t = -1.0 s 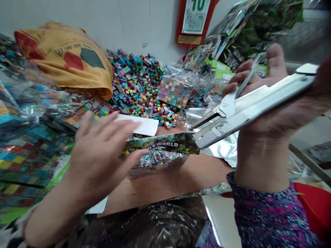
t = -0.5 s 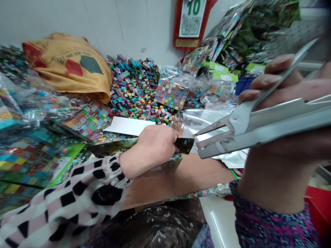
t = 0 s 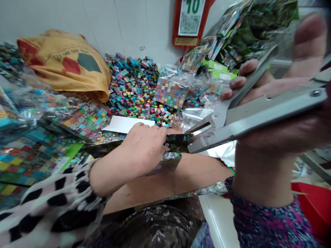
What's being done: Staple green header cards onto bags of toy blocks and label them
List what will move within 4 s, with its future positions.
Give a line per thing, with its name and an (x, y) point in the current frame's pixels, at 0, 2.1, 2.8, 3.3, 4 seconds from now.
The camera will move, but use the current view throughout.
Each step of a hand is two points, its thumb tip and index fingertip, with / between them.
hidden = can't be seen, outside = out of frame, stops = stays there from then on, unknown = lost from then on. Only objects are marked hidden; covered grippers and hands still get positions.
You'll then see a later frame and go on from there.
silver plier stapler: (253, 118) hidden hidden hidden (177, 170)
bag of toy blocks with green header card: (168, 152) (171, 151) (164, 152) (160, 153) (160, 153)
white and yellow label sticker: hidden hidden (100, 196) (102, 196) (92, 200)
strip of labels on yellow backing: (81, 196) (81, 196) (81, 196) (73, 185) (54, 193)
left hand: (164, 143)/(161, 141) (168, 141)/(168, 134) (86, 204)/(87, 199) (102, 205)/(88, 216) (87, 219)/(87, 224)

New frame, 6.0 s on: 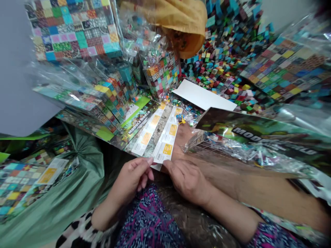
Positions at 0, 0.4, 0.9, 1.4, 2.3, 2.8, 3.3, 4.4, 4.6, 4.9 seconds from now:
white and yellow label sticker: (165, 152) (165, 149) (167, 149) (168, 152) (164, 155) (162, 154) (161, 154) (182, 167) (184, 179) (213, 183)
left hand: (154, 158)/(153, 170) (158, 159)/(155, 162) (159, 162)/(156, 163) (162, 165)/(160, 166) (165, 166)/(174, 170) (161, 167)/(167, 171) (160, 168)/(167, 173) (139, 152)/(134, 154) (165, 160)/(159, 176) (192, 169)/(180, 171)
right hand: (169, 170)/(163, 165) (168, 164)/(164, 174) (169, 165)/(165, 169) (173, 169)/(170, 166) (173, 168)/(172, 175) (167, 170)/(165, 171) (168, 168)/(168, 176) (207, 182)/(201, 174) (227, 203)/(203, 190) (250, 197)/(237, 177)

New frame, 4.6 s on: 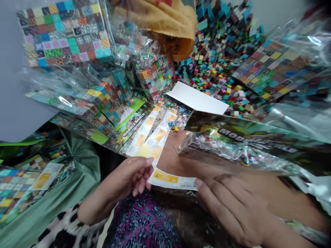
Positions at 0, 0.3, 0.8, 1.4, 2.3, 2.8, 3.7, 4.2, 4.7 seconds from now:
bag of toy blocks with green header card: (246, 146) (246, 146) (246, 146) (257, 144) (246, 146) (249, 147) (254, 148) stops
white and yellow label sticker: (173, 180) (199, 183) (257, 191) (320, 163) (324, 152) (326, 152) (323, 148) (315, 145) (315, 145)
left hand: (156, 162)/(151, 178) (181, 170)/(170, 173) (240, 185)/(231, 192) (288, 151)/(326, 121) (281, 142)/(271, 129) (285, 141)/(269, 129) (295, 140)/(282, 133) (288, 136)/(270, 132) (292, 139)/(267, 132)
right hand: (213, 203)/(192, 191) (236, 196)/(223, 177) (285, 202)/(280, 183) outside outside outside (322, 153)/(328, 148) outside/(319, 143) outside/(317, 140)

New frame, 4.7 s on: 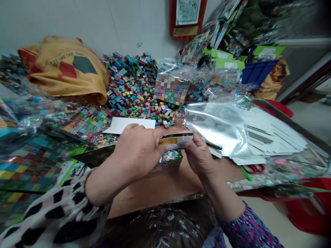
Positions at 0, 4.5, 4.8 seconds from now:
bag of toy blocks with green header card: (165, 153) outside outside
clear bag of toy blocks: (87, 122) (79, 125) (74, 124)
white and yellow label sticker: (176, 141) outside outside
left hand: (164, 143)/(156, 144) (79, 136)/(75, 137) (86, 137)/(75, 139)
right hand: (183, 142)/(180, 136) (150, 170)/(149, 173) (111, 132)/(111, 133)

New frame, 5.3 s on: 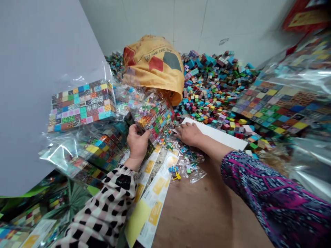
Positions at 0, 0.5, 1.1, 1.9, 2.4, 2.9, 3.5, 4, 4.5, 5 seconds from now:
clear bag of toy blocks: (153, 118) (155, 125) (150, 141) (254, 209) (262, 230) (285, 246) (276, 236) outside (259, 241) (275, 238)
white cardboard sheet: (213, 136) (216, 145) (283, 181) stops
small clear packet of toy parts: hidden hidden (164, 88) (315, 202) (307, 219) (263, 168) (227, 126) hidden hidden hidden
left hand: (151, 129)/(142, 127) (150, 137)/(141, 133) (136, 163)/(125, 151) (203, 208)/(191, 185) (226, 222)/(210, 170) (236, 222)/(221, 184) (229, 218)/(214, 180) (226, 194)/(211, 189) (211, 178)/(201, 175) (206, 164)/(202, 168)
right hand: (174, 136)/(177, 130) (175, 138)/(176, 134) (171, 135)/(178, 116) outside outside/(304, 220) unknown

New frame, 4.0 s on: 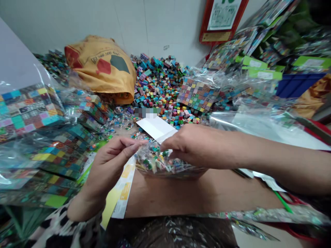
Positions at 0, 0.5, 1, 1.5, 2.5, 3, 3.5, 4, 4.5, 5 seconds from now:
clear bag of toy blocks: (167, 163) (167, 165) (175, 161) (171, 159) (170, 163) (174, 163) (176, 162) (174, 163) (173, 163) (177, 162)
left hand: (142, 144)/(139, 147) (136, 139)/(134, 142) (138, 135)/(138, 139) (137, 134)/(136, 137) (134, 135)/(133, 138) (168, 154)/(167, 131) (163, 146)/(161, 147) (163, 146)/(159, 146) (164, 148)/(165, 143) (166, 142)/(164, 150)
right hand: (177, 156)/(168, 161) (159, 160)/(158, 161) (171, 153)/(153, 133) (180, 156)/(174, 147) (177, 155)/(176, 145) (182, 152)/(180, 155) (182, 144)/(181, 146) (186, 147)/(189, 151) (188, 149)/(178, 141) (185, 145)/(182, 150)

